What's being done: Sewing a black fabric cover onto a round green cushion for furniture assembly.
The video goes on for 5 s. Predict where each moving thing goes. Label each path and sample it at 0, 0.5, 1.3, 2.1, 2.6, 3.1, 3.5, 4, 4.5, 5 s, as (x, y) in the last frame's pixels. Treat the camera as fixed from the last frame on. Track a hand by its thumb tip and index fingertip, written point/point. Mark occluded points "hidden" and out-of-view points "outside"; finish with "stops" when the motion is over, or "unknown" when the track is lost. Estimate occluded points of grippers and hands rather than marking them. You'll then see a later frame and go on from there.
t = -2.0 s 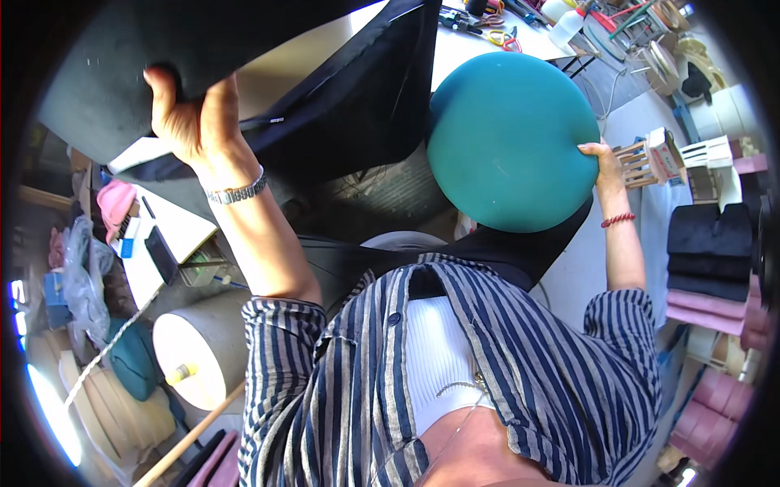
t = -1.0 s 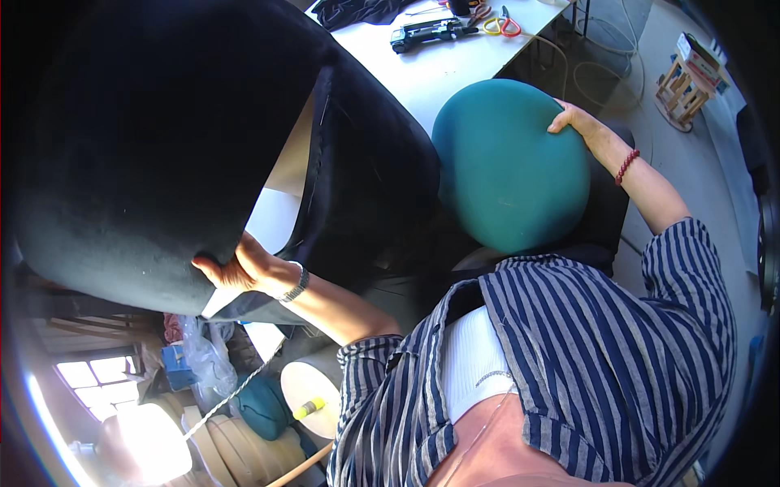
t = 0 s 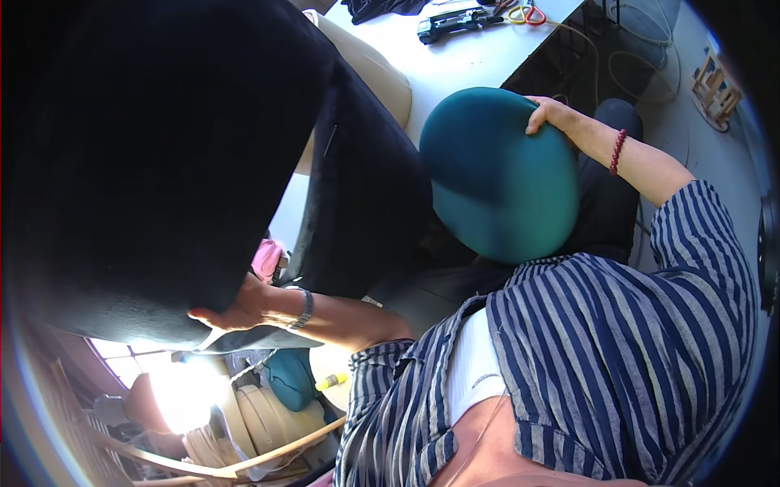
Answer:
black fabric-covered chair frame: (238, 177) (238, 195) (218, 190) (205, 164) (253, 179) (280, 211) (261, 195) (217, 162) (271, 176) (292, 181)
round green cushion: (498, 174) (495, 186) (484, 178) (484, 195) (484, 195) (484, 195) (484, 195) (484, 195) (484, 195) (480, 216)
left hand: (186, 326)/(172, 296) (184, 334)/(178, 309) (185, 340)/(174, 318) (202, 322)/(178, 287) (194, 285)/(178, 248) (194, 292)/(180, 256) (207, 343)/(181, 287) (150, 321)/(127, 241) (253, 370)/(233, 314) (243, 293)/(237, 252)
right hand: (523, 129)/(494, 111) (543, 157)/(526, 139) (504, 129)/(523, 115) (457, 128)/(474, 70) (453, 99)/(453, 71) (482, 88)/(485, 78) (612, 131)/(613, 126) (567, 225)/(559, 226) (594, 248)/(587, 250) (505, 164)/(521, 133)

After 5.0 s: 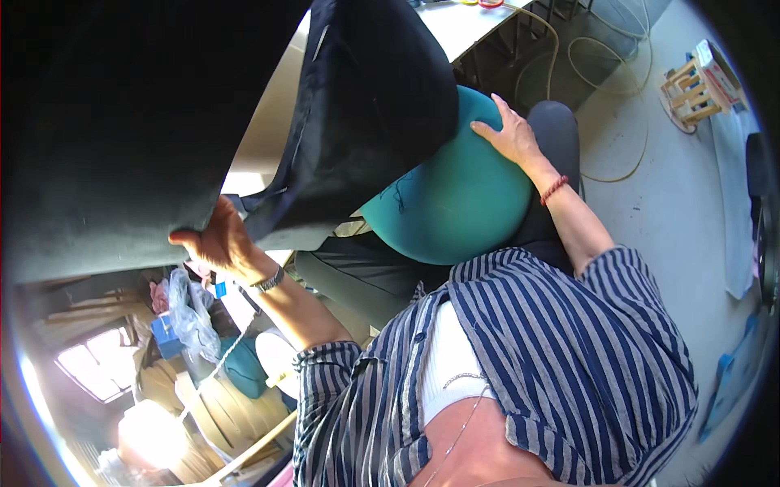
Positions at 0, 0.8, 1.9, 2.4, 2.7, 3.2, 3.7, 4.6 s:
black fabric-covered chair frame: (232, 128) (262, 153) (271, 159) (276, 183) (283, 181) (283, 155) (288, 173) (304, 175)
round green cushion: (451, 183) (431, 210) (435, 206) (417, 218) stops
left hand: (168, 254)/(167, 208) (188, 234)/(188, 192) (222, 206)/(218, 183) (237, 226)/(230, 198) (231, 226)/(227, 202) (220, 226)/(218, 199) (201, 279)/(186, 235) (253, 227)/(239, 224)
right hand: (482, 125)/(500, 94) (473, 153)/(499, 144) (481, 70)/(473, 81) (493, 79)/(495, 69) (399, 146)/(388, 131) (387, 178)/(364, 122) (361, 226)/(346, 169) (360, 211)/(340, 158)

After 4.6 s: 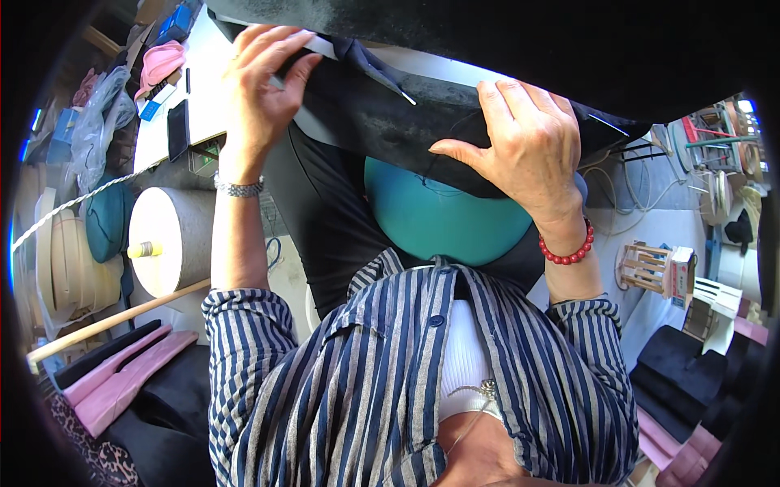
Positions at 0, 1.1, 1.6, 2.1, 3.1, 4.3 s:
black fabric-covered chair frame: (439, 67) (435, 5) (440, 18) (444, 39) (446, 35) (405, 40)
left hand: (307, 55)/(302, 37) outside outside (402, 66)/(399, 39) (397, 22)/outside (318, 37)/(330, 25)
right hand: (440, 147)/(485, 93) (514, 105)/(536, 55) (512, 111)/(541, 57) (518, 109)/(562, 72) (531, 66)/(535, 53) (442, 88)/(496, 57)

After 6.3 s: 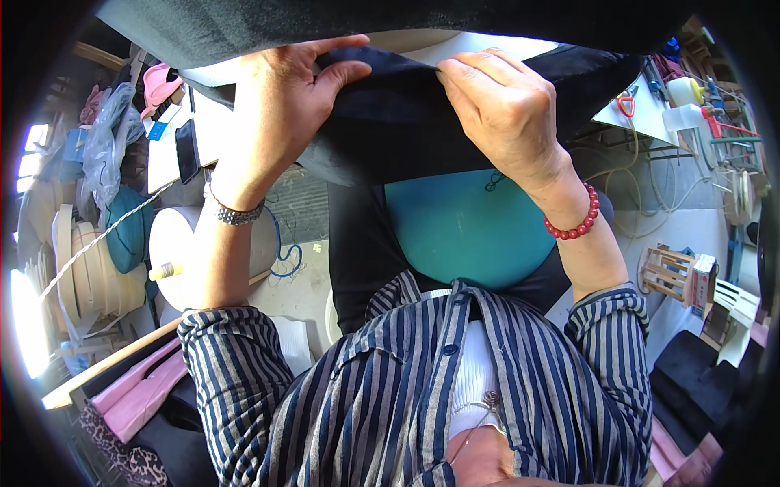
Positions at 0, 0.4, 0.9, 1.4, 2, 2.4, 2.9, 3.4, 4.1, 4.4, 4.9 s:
black fabric-covered chair frame: (408, 73) (408, 74) (406, 76) (403, 78) (381, 72) (399, 34) (383, 4) (394, 18) (371, 64) (351, 56) (428, 24)
left hand: (356, 61)/(355, 40) (358, 79)/(370, 58) (364, 61)/(378, 47) (361, 55)/(387, 35) (286, 98)/(276, 69) (263, 107)/(248, 92) (228, 104)/(217, 95) (213, 97)/(206, 100) (206, 111)/(195, 115) (207, 134)/(206, 137) (292, 140)/(318, 118)
right hand: (448, 72)/(450, 66) (451, 70)/(453, 64) (455, 72)/(453, 68) (434, 76)/(436, 64) (427, 65)/(417, 50) (345, 122)/(340, 80) (297, 142)/(317, 100) (273, 137)/(308, 117) (238, 160)/(253, 103) (250, 115)/(257, 103) (267, 107)/(260, 95)

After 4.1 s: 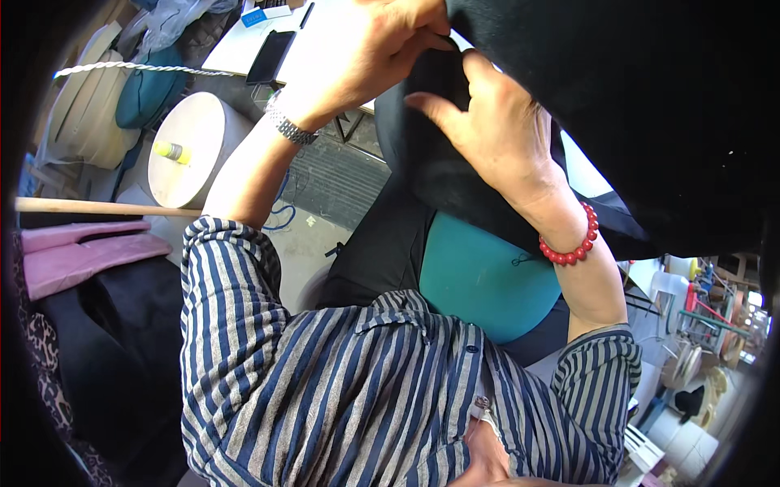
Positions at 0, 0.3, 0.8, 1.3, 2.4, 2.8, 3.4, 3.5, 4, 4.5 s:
black fabric-covered chair frame: (567, 122) (550, 105) (560, 112) (560, 111) (559, 106) (560, 108) (568, 115) (569, 115) (556, 78) (558, 69)
left hand: (429, 37)/(431, 32) (364, 50)/(360, 51) (374, 114)/(403, 112) (385, 112)/(395, 113) (365, 109)/(372, 115) (379, 117)/(387, 120) (367, 124)/(375, 127) (375, 122)/(384, 125) (383, 123)/(389, 124) (387, 122)/(388, 125)
right hand: (419, 90)/(457, 67) (452, 72)/(449, 68) (469, 80)/(452, 65) (468, 86)/(453, 67) (448, 71)/(439, 62) (444, 79)/(460, 68) (444, 71)/(460, 71) (454, 68)/(465, 66) (452, 80)/(465, 68) (452, 77)/(479, 88)

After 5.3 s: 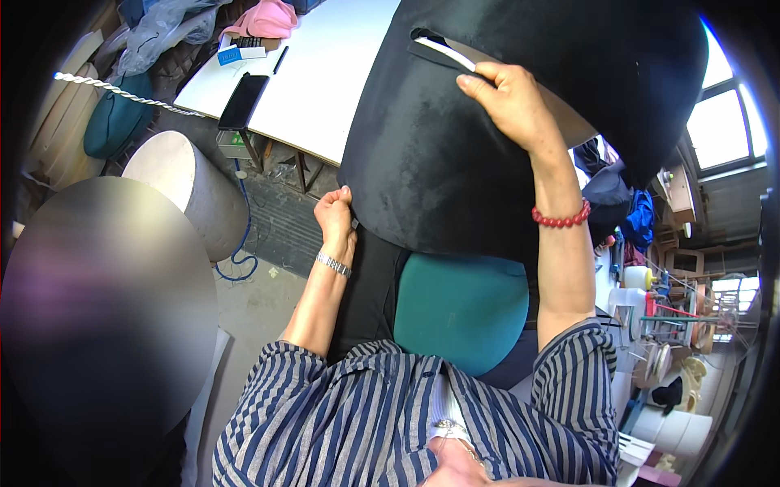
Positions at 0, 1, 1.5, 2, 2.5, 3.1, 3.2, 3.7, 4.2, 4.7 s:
black fabric-covered chair frame: (512, 128) (457, 174) (464, 188) (467, 190) (463, 171) (464, 162) (465, 161) (496, 129) (496, 124) (492, 131)
left hand: (345, 187)/(347, 193) (356, 232)/(351, 223) (389, 240)/(395, 233) (394, 237)/(386, 239) (382, 217)/(353, 163) (394, 176)/(366, 159) (394, 170)/(369, 157) (438, 157)/(433, 121) (462, 50)/(455, 38) (472, 56)/(476, 40)
right hand: (459, 81)/(474, 94) (482, 78)/(502, 78) (491, 69)/(510, 72) (496, 57)/(499, 61) (408, 200)/(392, 179) (401, 227)/(394, 203) (396, 234)/(386, 209) (456, 83)/(450, 60) (497, 61)/(510, 66) (493, 51)/(506, 50)

